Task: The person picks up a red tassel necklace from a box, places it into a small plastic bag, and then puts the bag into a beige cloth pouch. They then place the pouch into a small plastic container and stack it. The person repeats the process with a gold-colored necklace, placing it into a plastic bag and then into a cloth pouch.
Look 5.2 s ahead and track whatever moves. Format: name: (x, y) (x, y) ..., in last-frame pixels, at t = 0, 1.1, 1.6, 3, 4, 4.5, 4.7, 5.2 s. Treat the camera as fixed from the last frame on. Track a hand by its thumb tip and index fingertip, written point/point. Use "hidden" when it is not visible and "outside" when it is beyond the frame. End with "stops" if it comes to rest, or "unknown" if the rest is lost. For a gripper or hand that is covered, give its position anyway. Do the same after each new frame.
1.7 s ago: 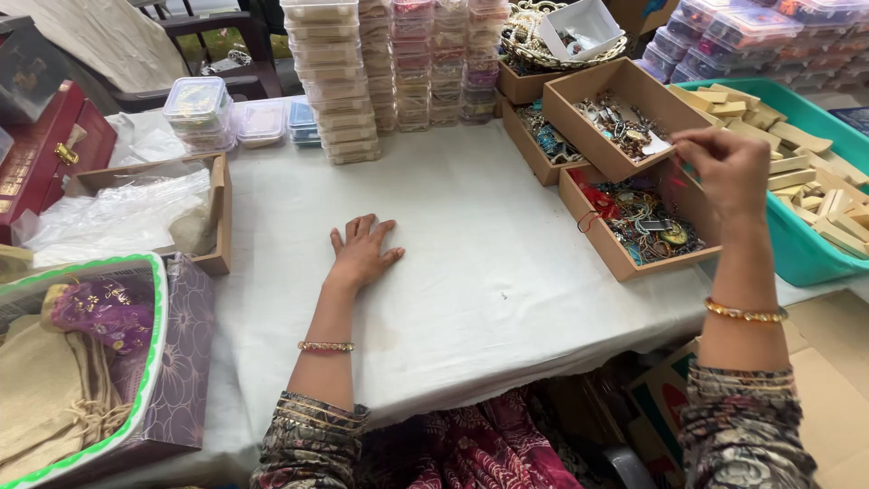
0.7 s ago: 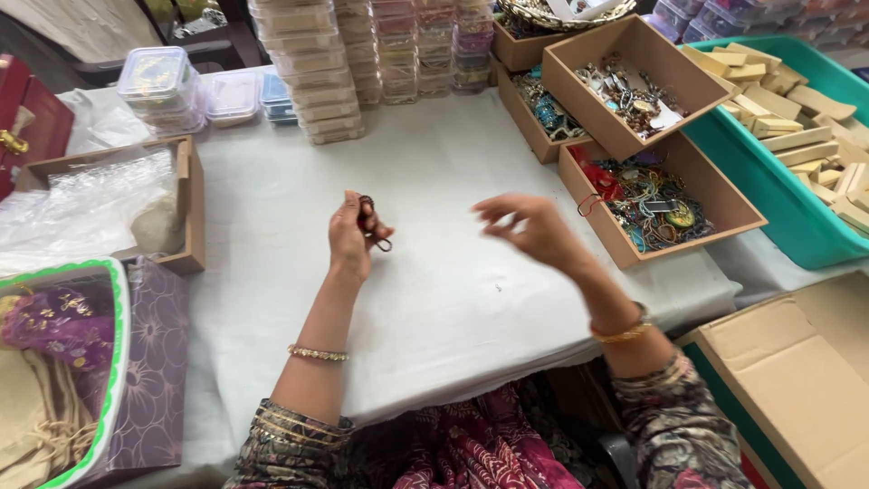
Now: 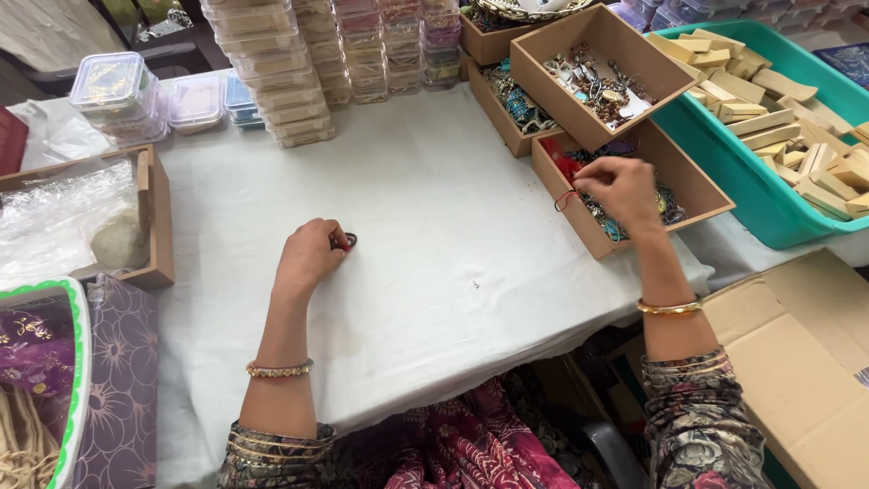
left hand: (344, 255)/(341, 242) (350, 240)/(354, 228) (345, 259)/(348, 253) (544, 436)/(563, 415) (448, 263)/(453, 213) (416, 261)/(419, 230) stops
right hand: (579, 182)/(579, 175) (630, 185)/(631, 179) (657, 191)/(658, 177) (621, 187)/(609, 179) (631, 194)/(612, 188) (607, 189)/(587, 169) (648, 192)/(630, 181) (645, 199)/(639, 187)

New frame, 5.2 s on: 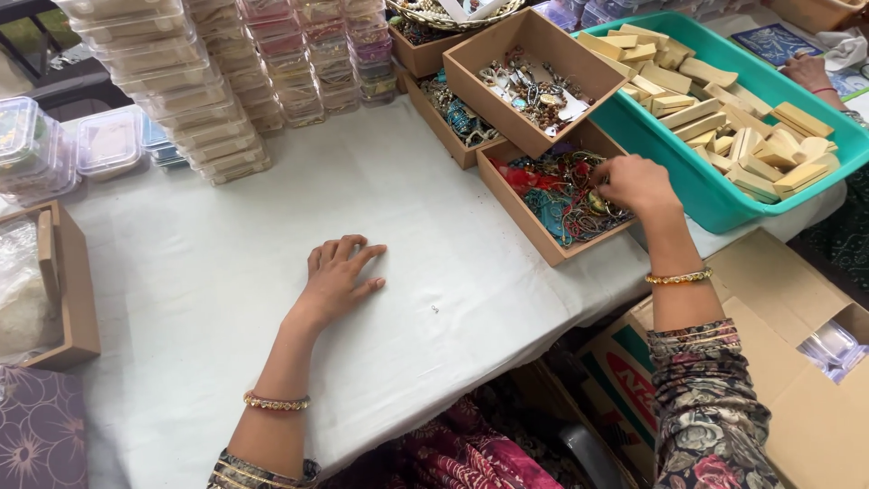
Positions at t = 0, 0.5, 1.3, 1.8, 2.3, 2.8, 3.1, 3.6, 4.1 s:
red tassel necklace: (530, 179) (530, 179) (530, 179) (555, 186) (625, 125) (402, 188) (329, 237) (331, 256) (311, 258)
left hand: (381, 282)/(383, 250) (383, 280)/(383, 251) (382, 280)/(384, 252) (383, 279)/(385, 251) (384, 276)/(387, 250) (391, 246)/(393, 229) (362, 229)/(372, 226) (338, 221)/(339, 226) (308, 217)/(314, 237)
right hand: (599, 194)/(592, 183) (592, 161)/(587, 162) (620, 183)/(610, 181) (555, 200)/(550, 182) (663, 54)/(666, 56) (486, 58)/(484, 61) (376, 153)/(370, 150) (341, 231)/(329, 215) (358, 202)/(345, 203)

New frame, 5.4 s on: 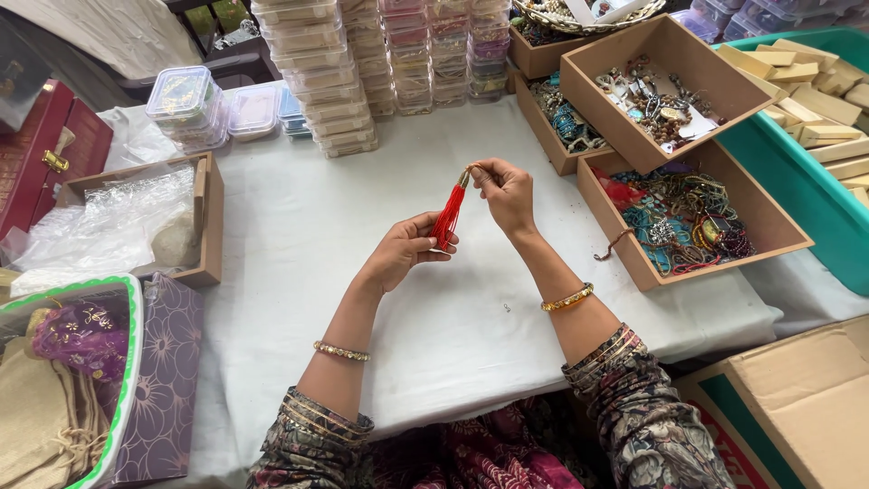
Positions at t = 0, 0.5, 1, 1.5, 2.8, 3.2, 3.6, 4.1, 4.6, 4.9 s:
red tassel necklace: (451, 211) (444, 204) (434, 226) (423, 223) (410, 218) (415, 223) (382, 209) (380, 213) (418, 224) (380, 211)
left hand: (437, 237)/(454, 218) (425, 225)/(439, 225) (420, 227)/(432, 231) (426, 228)/(432, 227) (428, 237)/(420, 216) (429, 222)/(432, 233) (384, 201)/(399, 195) (376, 205)/(388, 200) (433, 225)/(437, 232) (388, 201)/(398, 206)
right hand: (471, 167)/(468, 168) (474, 167)/(470, 165) (436, 246)/(405, 200) (433, 219)/(419, 210) (421, 222)/(421, 218) (430, 208)/(428, 203) (423, 222)/(417, 217) (424, 226)/(411, 223) (429, 209)/(428, 205) (418, 224)/(409, 220)

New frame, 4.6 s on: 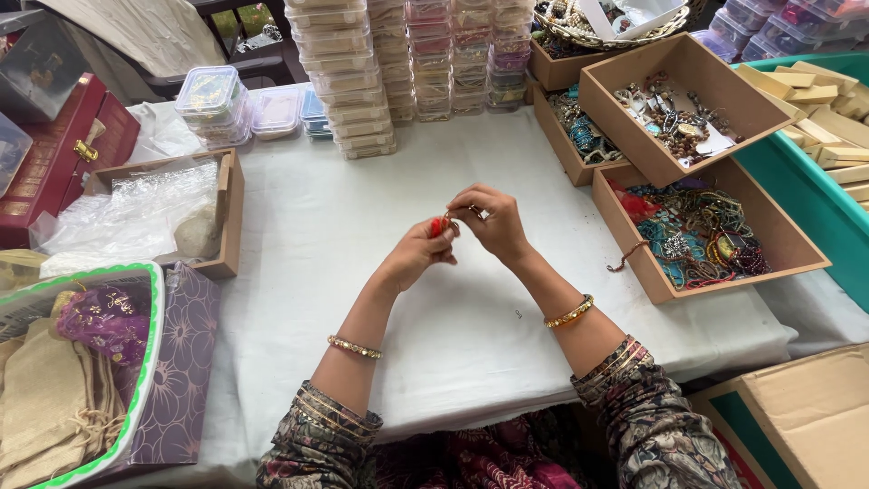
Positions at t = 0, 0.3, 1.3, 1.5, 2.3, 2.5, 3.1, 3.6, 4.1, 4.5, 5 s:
red tassel necklace: (439, 225) (402, 212) (437, 229) (442, 224) (438, 222) (444, 223) (442, 224) (443, 215) (446, 229) stops
left hand: (453, 228)/(457, 235) (410, 203)/(420, 207) (427, 205)/(450, 223) (432, 213)/(447, 214) (441, 219)/(436, 213) (441, 218)/(439, 212) (440, 220)/(436, 210) (444, 215)/(438, 210) (264, 167)/(266, 157) (22, 365)/(13, 344) (137, 226)/(144, 211)
right hand: (451, 211)/(450, 207) (439, 225)/(431, 221) (448, 224)/(441, 220) (450, 221)/(444, 215) (446, 213)/(428, 207) (449, 207)/(433, 193) (445, 214)/(429, 209) (450, 210)/(439, 204) (454, 218)/(445, 215) stops

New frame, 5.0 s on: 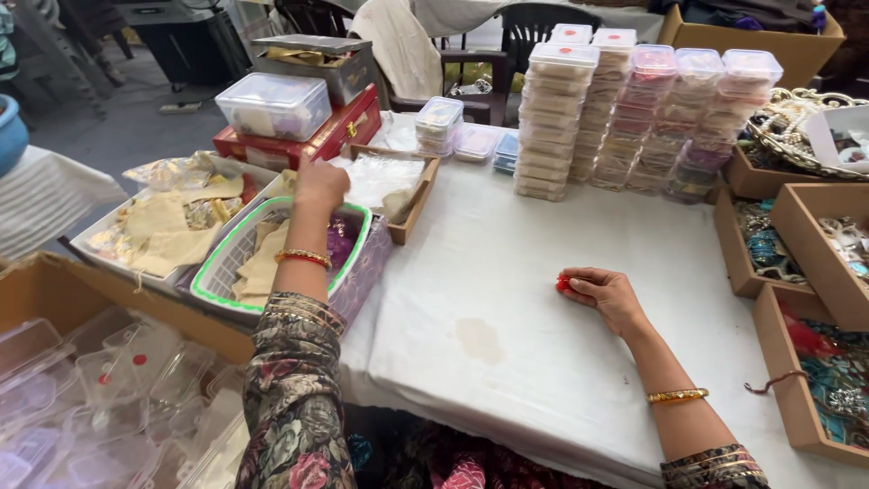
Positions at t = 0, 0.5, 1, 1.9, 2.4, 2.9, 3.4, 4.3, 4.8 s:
red tassel necklace: (563, 284) (587, 265) (594, 260) (591, 258) (573, 259) (588, 272) (591, 264) (571, 270) (574, 268)
small clear zip bag: hidden (523, 179) (581, 273) (527, 260) (542, 269) (541, 262) (551, 257) (571, 264) (578, 245)
left hand: (340, 190)/(348, 181) (495, 201)/(512, 203) (583, 282)/(560, 273) (566, 270)/(562, 269) (565, 270)/(562, 273) (570, 268)/(566, 268) (578, 251)/(575, 257) (573, 237)/(581, 242) (567, 235)/(571, 240)
right hand: (574, 278)/(565, 272) (594, 259)/(587, 252) (603, 257)/(600, 249) (598, 256)/(595, 248) (582, 260)/(578, 250) (579, 270)/(583, 263) (581, 263)/(586, 252) (582, 263)/(592, 263) (576, 271)/(583, 249)

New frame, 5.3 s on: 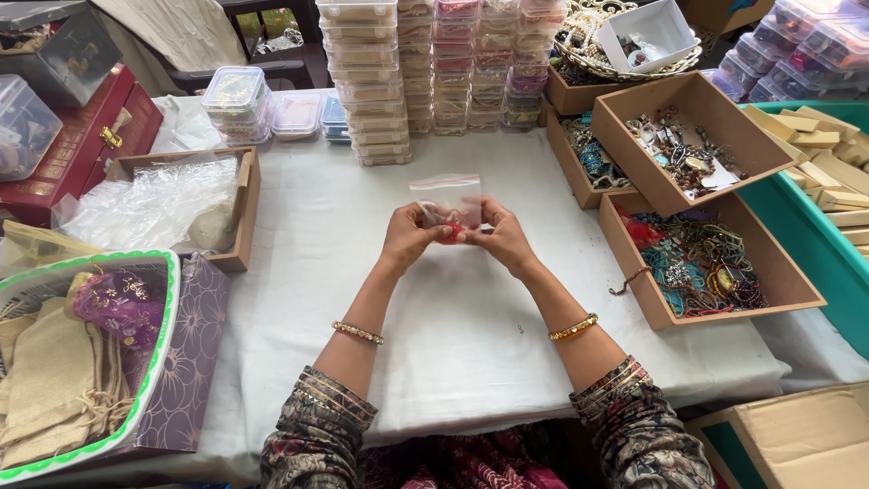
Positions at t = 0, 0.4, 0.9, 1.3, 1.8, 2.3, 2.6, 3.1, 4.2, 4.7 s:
red tassel necklace: (451, 228) (451, 226) (456, 236) (454, 249) (454, 248) (453, 248) (455, 235) (457, 245) (452, 249) (459, 235)
small clear zip bag: (448, 206) (456, 209) (457, 235) (454, 256) (454, 249) (453, 249) (455, 237) (455, 247) (450, 250) (457, 236)
beige cloth pouch: hidden hidden hidden hidden hidden hidden hidden hidden outside (370, 255)
left hand: (451, 230)/(448, 214) (457, 242)/(452, 212) (448, 234)/(450, 209) (439, 271)/(449, 255) (440, 241)/(439, 232) (447, 245)/(436, 232) (455, 235)/(447, 224) (391, 227)/(387, 207) (1, 275)/outside (432, 275)/(411, 246)
right hand: (456, 234)/(461, 203) (461, 234)/(459, 213) (460, 236)/(462, 222) (479, 264)/(463, 257) (466, 243)/(469, 235) (461, 245)/(466, 231) (458, 247)/(462, 225) (452, 253)/(450, 235) (450, 259)/(448, 241) (457, 242)/(459, 228)

